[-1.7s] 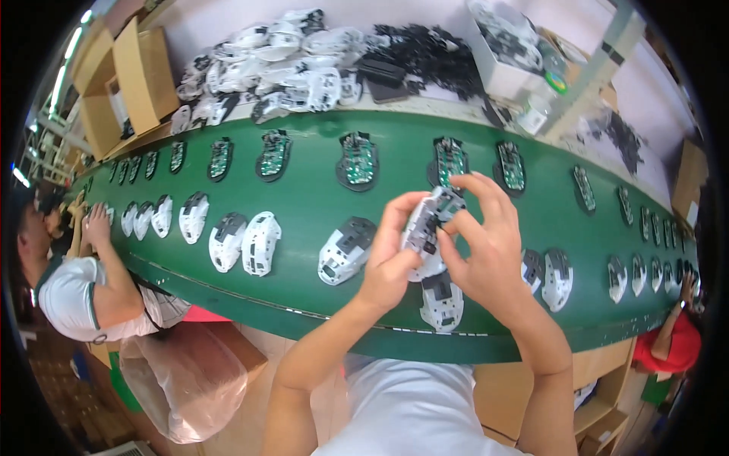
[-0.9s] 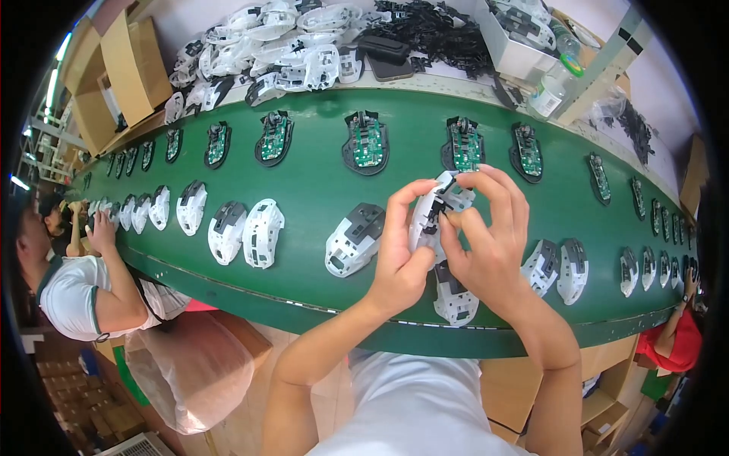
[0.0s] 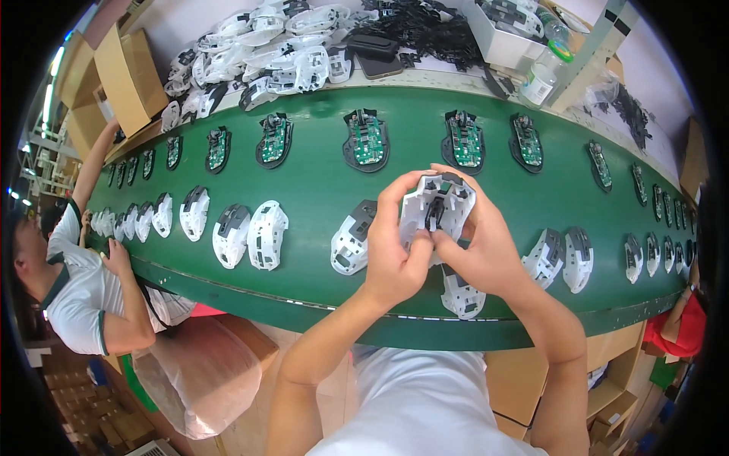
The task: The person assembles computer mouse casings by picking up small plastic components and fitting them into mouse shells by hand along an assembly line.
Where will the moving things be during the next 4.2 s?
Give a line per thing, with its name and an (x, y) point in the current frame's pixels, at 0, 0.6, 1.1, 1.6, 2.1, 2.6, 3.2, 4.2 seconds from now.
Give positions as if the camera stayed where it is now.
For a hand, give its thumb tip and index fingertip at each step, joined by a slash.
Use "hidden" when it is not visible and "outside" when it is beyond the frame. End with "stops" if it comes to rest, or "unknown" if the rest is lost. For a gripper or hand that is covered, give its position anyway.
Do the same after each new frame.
white and black mouse shell: (436, 212) (433, 213) (426, 242) (502, 358) (427, 381) (386, 324) (395, 233) (417, 209)
white and black mouse shell: (578, 260) (578, 260) (578, 260) (492, 227) (376, 196) (285, 193) (303, 197) (303, 197)
white and black mouse shell: (543, 259) (543, 259) (543, 259) (442, 243) (336, 227) (272, 230) (286, 228) (286, 228)
white and black mouse shell: (462, 292) (462, 292) (462, 292) (462, 292) (349, 299) (300, 284) (278, 256) (278, 256)
white and black mouse shell: (354, 238) (354, 238) (354, 238) (354, 238) (295, 249) (246, 267) stops
all-white mouse shell: (267, 235) (267, 235) (267, 235) (267, 235) (261, 242) (217, 270) stops
white and black mouse shell: (231, 236) (231, 236) (231, 236) (231, 236) (232, 237) (203, 235) stops
small black plastic insert: (434, 213) (431, 215) (470, 290) (501, 366) (427, 382) hidden hidden hidden
left hand: (418, 230)/(412, 175) (417, 235)/(413, 181) (412, 251)/(434, 211) (475, 358)/(522, 327) (411, 370)/(456, 362) (364, 319)/(388, 297) (386, 243)/(406, 199) (402, 175)/(441, 186)
right hand: (437, 236)/(437, 171) (434, 235)/(436, 182) (579, 262)/(602, 232) (441, 261)/(468, 221) (345, 251)/(353, 201) (283, 244)/(271, 202) (436, 103)/(432, 100) (434, 57)/(432, 46)

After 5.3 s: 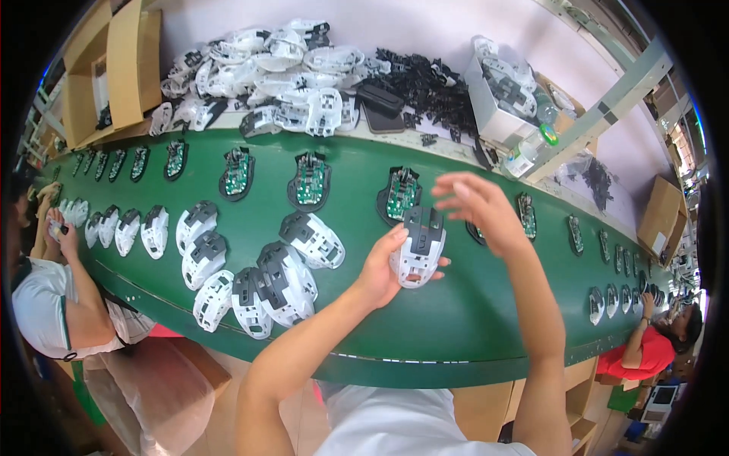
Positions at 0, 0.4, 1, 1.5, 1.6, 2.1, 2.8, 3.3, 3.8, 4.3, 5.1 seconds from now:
white and black mouse shell: (418, 246) (447, 258) (452, 278) (453, 279) (454, 277) (451, 275) (449, 279) (457, 276) (424, 246) (429, 256) (415, 257)
small black plastic insert: hidden (438, 261) (443, 273) (444, 280) (444, 277) (443, 273) (440, 276) hidden hidden hidden hidden
left hand: (407, 230)/(433, 227) (444, 278)/(440, 252) (435, 279)/(435, 263) (436, 280)/(433, 267) (436, 279)/(433, 267) (434, 279)/(434, 263) (433, 279)/(431, 262) (435, 298)/(427, 247) (414, 277)/(398, 208) (421, 289)/(410, 218) (414, 267)/(406, 222)
right hand: (456, 185)/(441, 182) (463, 268)/(456, 244) (461, 293)/(456, 258) (452, 281)/(453, 261) (451, 279)/(453, 261) (449, 279)/(452, 260) (445, 280)/(450, 262) (454, 277)/(460, 261) (441, 290)/(452, 247) (432, 281)/(429, 261) (422, 272)/(416, 261)

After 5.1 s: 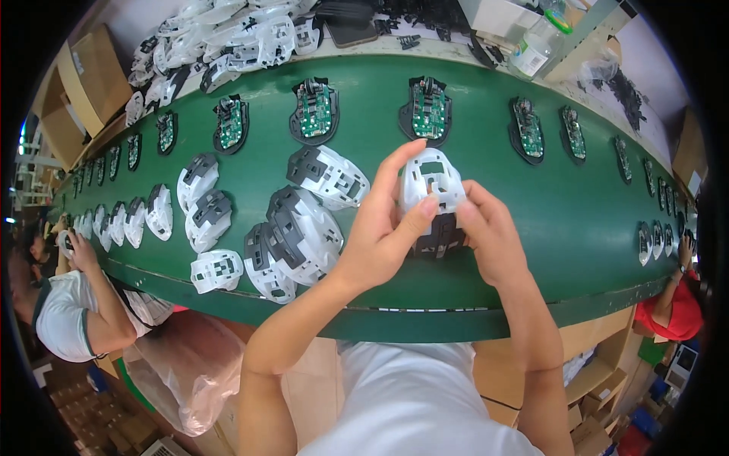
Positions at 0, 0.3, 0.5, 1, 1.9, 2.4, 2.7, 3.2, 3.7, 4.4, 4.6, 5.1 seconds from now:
white and black mouse shell: (433, 199) (502, 221) (577, 251) (583, 251) (593, 251) stops
white and black mouse shell: (328, 177) (328, 177) (342, 183) (446, 245) (382, 220) (395, 221) (379, 219) (381, 231) (386, 245) (363, 239) (347, 237) (348, 238)
black side-button piece: hidden hidden hidden hidden (496, 161) (429, 221) (413, 230) (409, 241) (413, 258) (400, 249) (394, 255) (376, 259)
left hand: (436, 207)/(420, 147) (421, 221)/(414, 155) (346, 211)/(350, 152) (423, 294)/(463, 275) (363, 199)/(421, 171) (390, 210)/(406, 184) (382, 224)/(392, 183) (386, 236)/(400, 199) (394, 245)/(409, 211) (367, 247)/(380, 209) (347, 245)/(358, 202) (353, 243)/(364, 208)
right hand: (448, 211)/(440, 194) (525, 224)/(513, 195) (590, 243)/(583, 227) (486, 68)/(482, 60) (497, 163)/(498, 134) (434, 231)/(447, 210) (413, 252)/(420, 240) (417, 255)/(423, 239) (423, 254)/(426, 232) (417, 250)/(425, 210) (404, 261)/(412, 228) (384, 263)/(403, 249)

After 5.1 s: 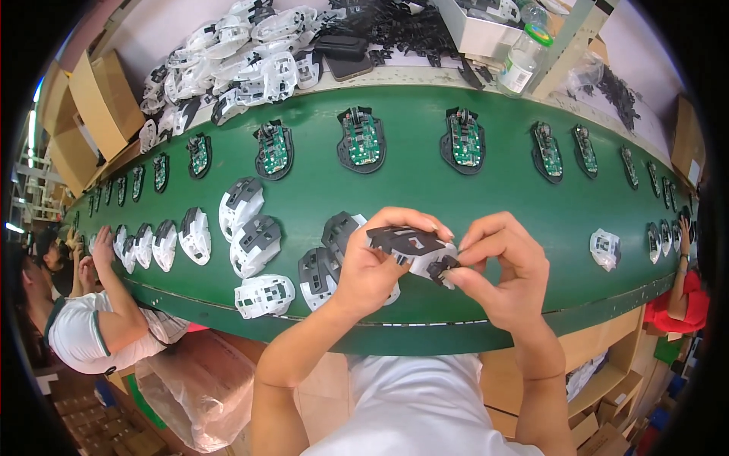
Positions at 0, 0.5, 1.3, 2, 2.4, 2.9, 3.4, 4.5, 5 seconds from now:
white and black mouse shell: (413, 253) (416, 263) (415, 241) (410, 253) (401, 252) (392, 252) (392, 269) (353, 232) (349, 226)
black side-button piece: (442, 269) (442, 276) (430, 257) (418, 264) (409, 262) (400, 262) (398, 282) (359, 231) (367, 218)
left hand: (417, 258)/(429, 226) (416, 263)/(427, 222) (415, 270)/(411, 189) (404, 280)/(401, 176) (395, 280)/(391, 172) (383, 278)/(388, 180) (382, 293)/(382, 184) (339, 252)/(341, 163) (333, 219)/(358, 194)
right hand: (449, 272)/(465, 258) (440, 278)/(451, 230) (430, 276)/(422, 197) (422, 282)/(414, 217) (411, 282)/(408, 217) (403, 280)/(399, 215) (404, 302)/(392, 227) (397, 53)/(405, 46) (385, 40)/(391, 37)

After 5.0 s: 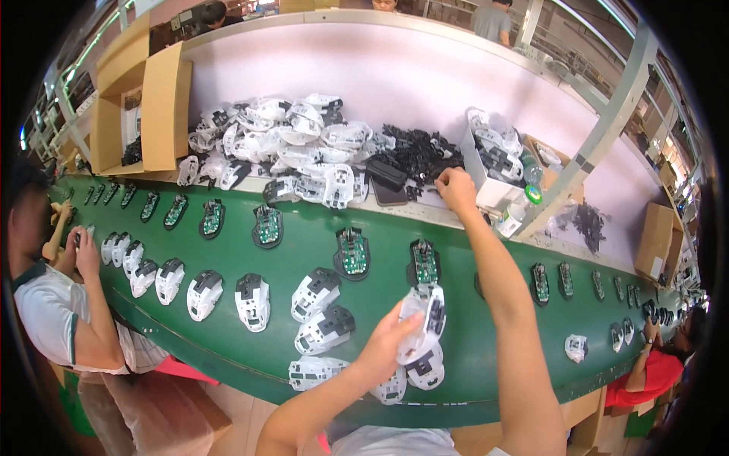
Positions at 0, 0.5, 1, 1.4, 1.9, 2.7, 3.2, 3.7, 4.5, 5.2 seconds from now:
white and black mouse shell: (423, 323) (428, 319) (427, 320) (421, 319) (417, 318) (415, 316) (410, 318) (401, 315) (519, 337) (519, 337)
small black plastic insert: (439, 182) (442, 305) (424, 319) (421, 321) (418, 318) (412, 315) (406, 317) (400, 317) hidden hidden
left hand: (419, 315)/(426, 301) (414, 306)/(426, 295) (418, 345)/(421, 290) (417, 339)/(416, 292) (414, 336)/(411, 290) (401, 333)/(404, 290) (395, 334)/(401, 291) (388, 331)/(391, 288) (400, 355)/(408, 333) (396, 353)/(405, 320)
right hand: (438, 184)/(443, 182) (458, 316)/(451, 308) (438, 326)/(434, 317) (435, 321)/(440, 310) (428, 319)/(437, 308) (415, 337)/(418, 296) (408, 333)/(415, 305) (404, 335)/(407, 300) (490, 361)/(522, 332) (438, 363)/(457, 331)

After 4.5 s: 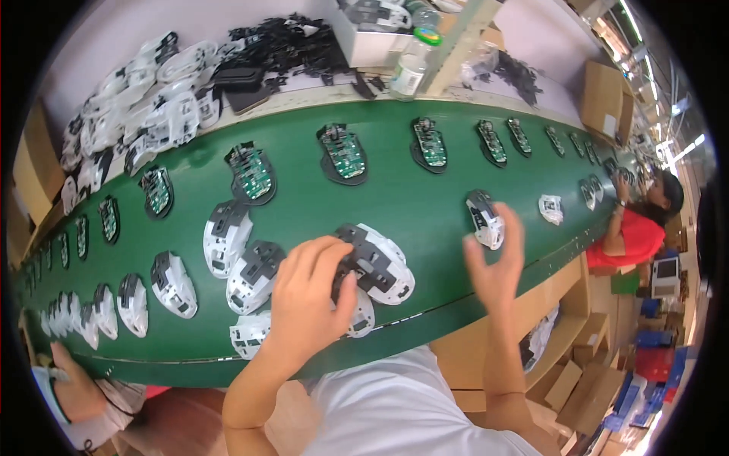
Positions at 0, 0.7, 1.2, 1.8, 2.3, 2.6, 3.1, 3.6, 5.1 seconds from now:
white and black mouse shell: (485, 219) (485, 219) (449, 226) (323, 275) (297, 267) (293, 269) (285, 270) (287, 254) (357, 302)
small black plastic insert: hidden hidden hidden (333, 263) (310, 256) (307, 254) (301, 257) (304, 247) hidden
left hand: (347, 280)/(345, 251) (343, 277)/(337, 235) (353, 291)/(346, 239) (326, 277)/(325, 228) (308, 264)/(292, 227) (305, 264)/(294, 235) (295, 264)/(285, 238) (312, 279)/(288, 221) (319, 291)/(296, 244)
right hand: (460, 250)/(489, 209) (399, 271)/(407, 226) (469, 221)/(451, 201) (360, 232)/(326, 232) (329, 265)/(316, 225) (319, 264)/(312, 235) (315, 267)/(309, 236) (322, 267)/(306, 213) (382, 315)/(408, 282)

